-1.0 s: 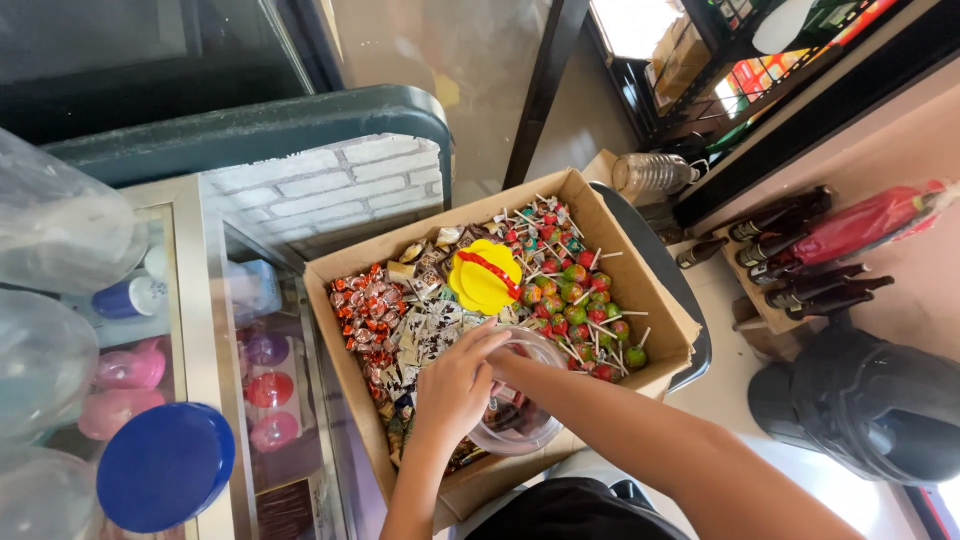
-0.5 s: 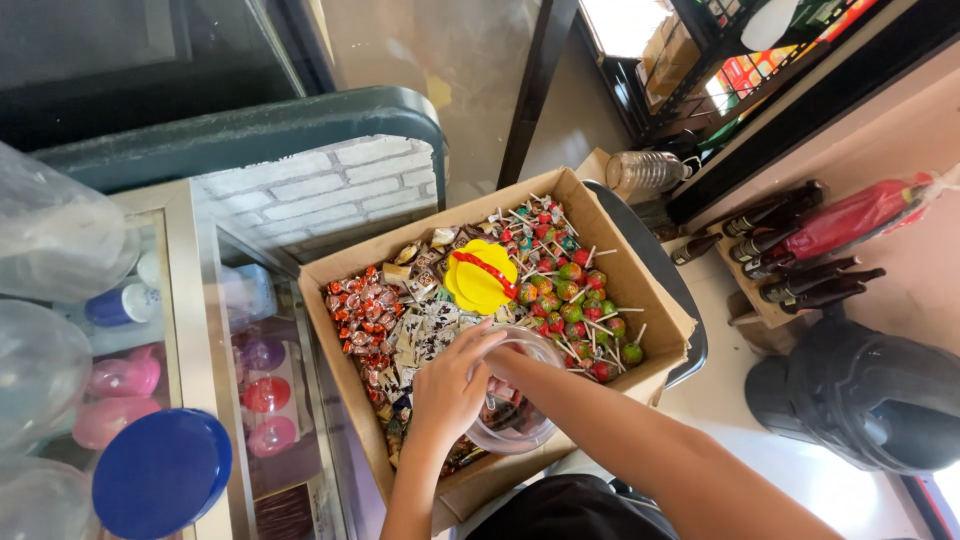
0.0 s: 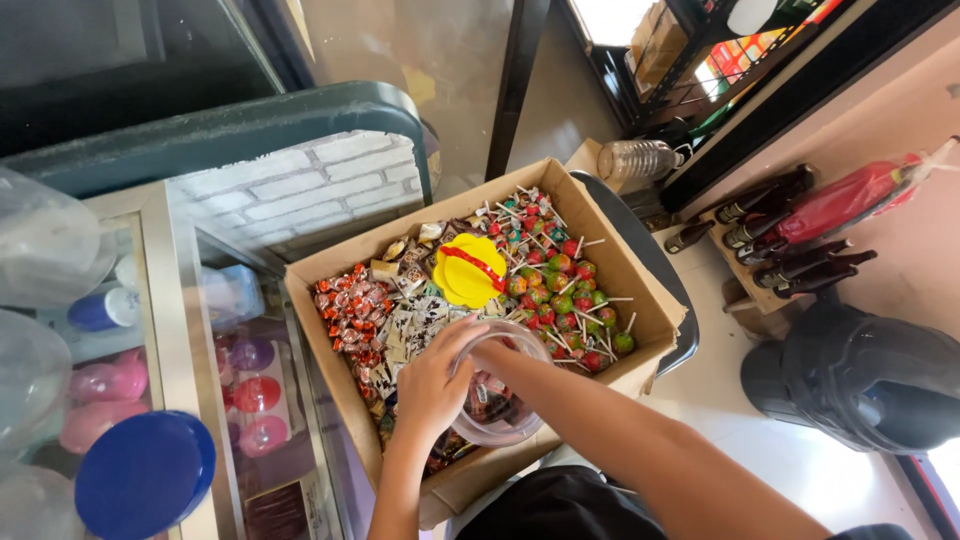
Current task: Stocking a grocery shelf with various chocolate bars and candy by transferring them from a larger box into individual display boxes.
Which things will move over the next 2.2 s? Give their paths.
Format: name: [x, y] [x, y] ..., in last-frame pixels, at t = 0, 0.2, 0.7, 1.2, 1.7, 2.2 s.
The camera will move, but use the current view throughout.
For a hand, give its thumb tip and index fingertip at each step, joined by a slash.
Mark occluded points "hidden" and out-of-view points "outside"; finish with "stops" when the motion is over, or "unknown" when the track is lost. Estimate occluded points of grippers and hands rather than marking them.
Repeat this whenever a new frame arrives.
clear plastic candy jar: [499, 386] [495, 385] [493, 386] [487, 387] [498, 405] [488, 444]
left hand: [466, 359]/[484, 327] [465, 358]/[478, 326] [463, 357]/[470, 326] [457, 359]/[464, 328] [474, 369]/[465, 337] [621, 473]/[630, 449]
right hand: [458, 357]/[444, 343] [456, 364]/[442, 349] [456, 365]/[453, 346] [452, 360]/[445, 343] [489, 402]/[479, 390] [603, 337]/[583, 327]

